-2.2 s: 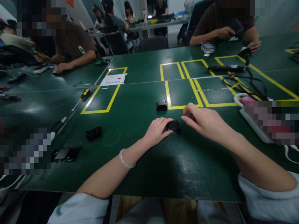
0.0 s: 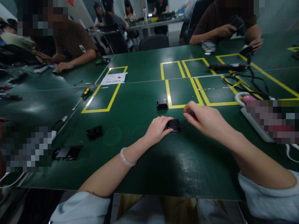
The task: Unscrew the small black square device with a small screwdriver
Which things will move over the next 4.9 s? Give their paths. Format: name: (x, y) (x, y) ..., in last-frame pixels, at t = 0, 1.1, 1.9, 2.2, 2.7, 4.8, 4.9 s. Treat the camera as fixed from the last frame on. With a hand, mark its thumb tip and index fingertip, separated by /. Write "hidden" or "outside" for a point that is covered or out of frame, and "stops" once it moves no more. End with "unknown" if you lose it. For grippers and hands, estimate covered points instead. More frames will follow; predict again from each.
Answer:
small screwdriver: (189, 116) (183, 111) (183, 113) (183, 112) stops
black plastic housing piece: (95, 132) (95, 132) (95, 132) (95, 132) (95, 132) (78, 133) (77, 133)
left hand: (174, 129)/(174, 121) (170, 125)/(171, 116) (170, 125)/(171, 116) (170, 125)/(171, 115) (170, 125)/(171, 115) (80, 130)/(81, 125) (92, 124)/(90, 118)
right hand: (186, 115)/(186, 113) (181, 107)/(182, 107) (180, 111)/(180, 109) (181, 110)/(180, 107) (178, 111)/(181, 109) (181, 110)/(183, 109) (180, 110)/(183, 109)

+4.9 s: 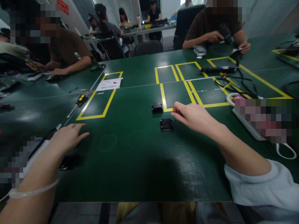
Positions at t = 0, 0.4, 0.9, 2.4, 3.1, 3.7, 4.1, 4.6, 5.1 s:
left hand: (87, 131)/(85, 125) (162, 128)/(162, 113) (167, 129)/(166, 120) stops

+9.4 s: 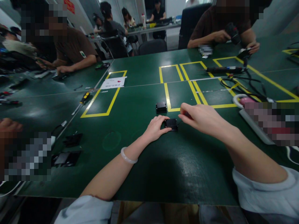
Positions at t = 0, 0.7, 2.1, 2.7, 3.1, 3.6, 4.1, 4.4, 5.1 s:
small screwdriver: (184, 116) (184, 116) (184, 115) (185, 114) (186, 109) (191, 106) (196, 101) (201, 99) (203, 99)
left hand: (171, 129)/(170, 120) (172, 129)/(170, 120) (172, 129)/(171, 120) (172, 129)/(171, 121) (172, 129)/(170, 120) (172, 129)/(170, 121) (179, 116)/(177, 111) (181, 114)/(181, 109) (181, 114)/(183, 113)
right hand: (181, 115)/(183, 115) (182, 115)/(181, 112) (179, 114)/(182, 113) (181, 112)/(183, 113) (184, 105)/(186, 106) (188, 101)/(191, 102) (194, 96)/(196, 98) (199, 93)/(200, 96) (201, 93)/(202, 95)

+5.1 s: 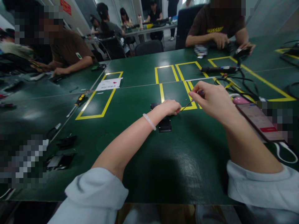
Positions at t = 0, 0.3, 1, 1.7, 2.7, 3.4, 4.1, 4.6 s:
small screwdriver: (192, 100) (193, 100) (194, 100) (194, 100) (178, 114) (175, 116) stops
left hand: (175, 114)/(177, 113) (175, 112)/(176, 113) (172, 125)/(174, 126) (173, 124)/(173, 127) (170, 122)/(173, 114) (171, 124)/(172, 121) (170, 126)/(170, 125) (170, 127)/(172, 124)
right hand: (190, 94)/(192, 95) (191, 92)/(192, 95) (191, 93)/(192, 96) (191, 94)/(191, 96) (175, 110)/(178, 110) (173, 112)/(175, 111) stops

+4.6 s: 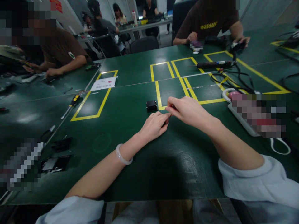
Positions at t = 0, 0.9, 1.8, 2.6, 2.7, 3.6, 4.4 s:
left hand: (166, 125)/(168, 122) (166, 124)/(169, 120) (165, 126)/(169, 117) (161, 127)/(163, 117) (161, 127)/(163, 117) (163, 129)/(163, 120) (163, 129)/(162, 120)

